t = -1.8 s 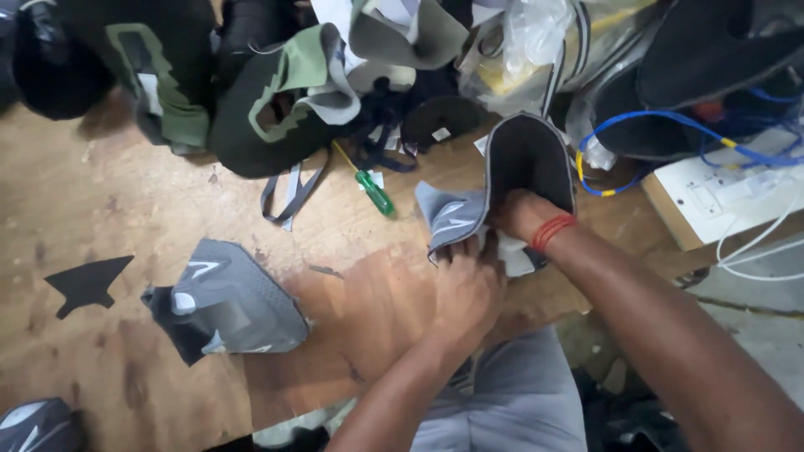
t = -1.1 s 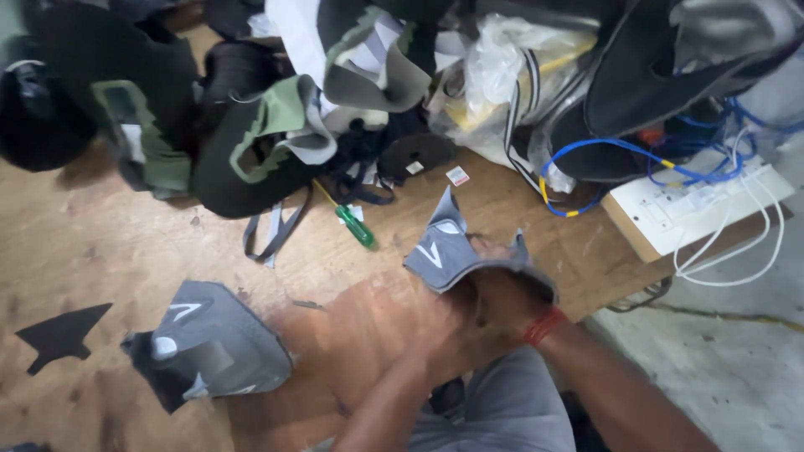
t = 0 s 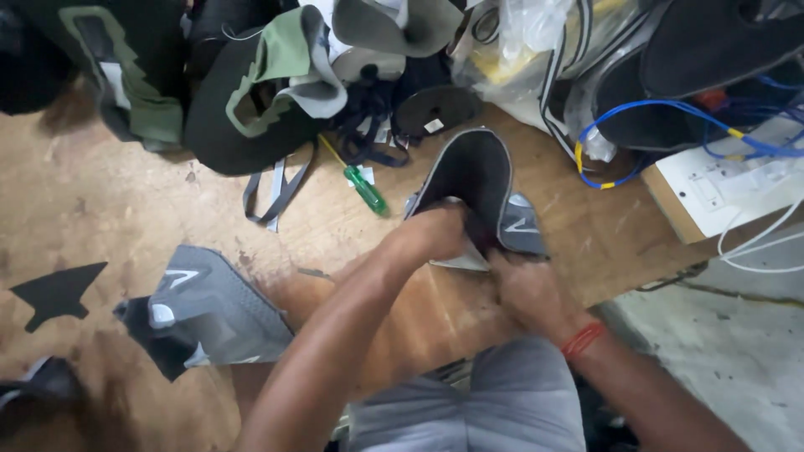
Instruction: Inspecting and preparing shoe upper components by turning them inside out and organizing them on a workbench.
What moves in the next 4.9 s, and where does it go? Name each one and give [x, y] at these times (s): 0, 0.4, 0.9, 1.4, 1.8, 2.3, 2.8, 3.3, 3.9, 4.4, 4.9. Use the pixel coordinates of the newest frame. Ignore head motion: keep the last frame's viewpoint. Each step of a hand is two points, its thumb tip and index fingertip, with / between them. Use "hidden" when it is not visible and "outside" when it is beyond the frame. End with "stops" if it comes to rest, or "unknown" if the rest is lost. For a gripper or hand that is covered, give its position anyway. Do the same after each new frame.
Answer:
gray shoe upper with white logo and black lining: [477, 201] [476, 242] [472, 222] [500, 282] [497, 241] [506, 235] [455, 218] [420, 247] [443, 231] [452, 238] [450, 233]
left hand: [454, 225]/[456, 216] [455, 272]/[463, 247] [466, 241]/[476, 242] [480, 299]/[491, 257] [486, 312]/[490, 291] [477, 287]/[474, 282] [459, 227]/[462, 220] [430, 244]/[435, 230] [459, 243]/[448, 214] [451, 244]/[459, 223] [442, 241]/[447, 218]
right hand: [502, 272]/[491, 250] [494, 277]/[486, 252] [496, 275]/[492, 261] [514, 290]/[493, 247] [499, 272]/[494, 240] [516, 282]/[512, 251] [473, 271]/[476, 234] [469, 270]/[466, 248] [494, 256]/[487, 239] [488, 265]/[484, 250] [470, 291]/[472, 249]

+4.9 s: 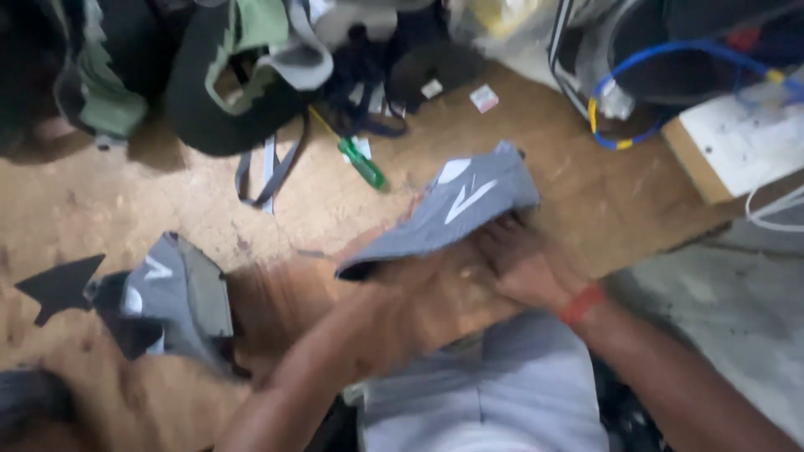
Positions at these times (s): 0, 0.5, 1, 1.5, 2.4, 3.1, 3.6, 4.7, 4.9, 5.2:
gray shoe upper with white logo and black lining: [450, 211] [455, 204] [398, 228] [517, 195] [523, 216] [529, 202] [534, 207] [522, 240] stops
left hand: [442, 219]/[446, 195] [446, 269]/[451, 233] [473, 275]/[451, 220] [458, 238]/[455, 233] [460, 224]/[465, 196] [466, 241]/[479, 213] [477, 260]/[468, 253] [513, 327]/[491, 298] [516, 342]/[491, 321] [465, 280]/[485, 234]
right hand: [471, 270]/[473, 226] [460, 238]/[449, 213] [465, 208]/[456, 195] [499, 230]/[473, 199] [492, 241]/[495, 194] [504, 213]/[503, 193] [511, 231]/[504, 210] [479, 266]/[462, 242] [482, 274]/[462, 253] [475, 283]/[452, 259]

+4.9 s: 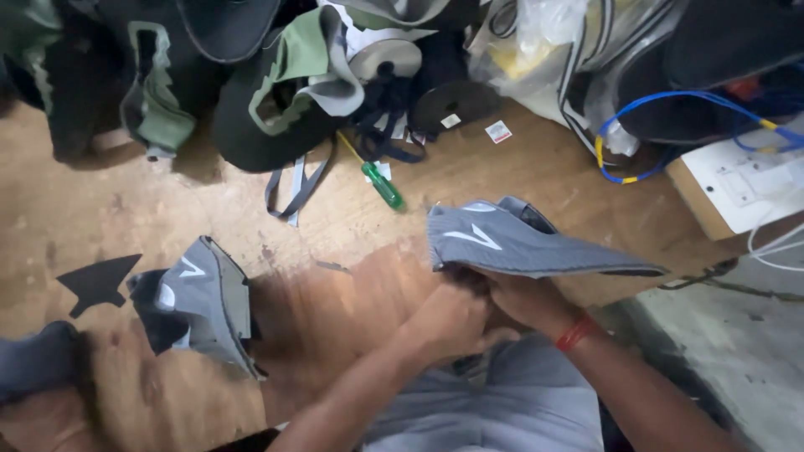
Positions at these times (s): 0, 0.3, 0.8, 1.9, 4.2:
gray shoe upper with white logo and black lining: [521, 245] [520, 241] [773, 374] hidden hidden
black shoe upper with green collar: [226, 23] [226, 23] [226, 23] outside [294, 211]
left hand: [515, 343]/[492, 322] [467, 275]/[487, 231] [562, 360]/[610, 317] [178, 5]/[165, 14] [528, 321]/[521, 277]
right hand: [486, 277]/[467, 256] [478, 286]/[457, 261] [480, 334]/[457, 306] [494, 293]/[489, 285] [595, 441]/[533, 330]

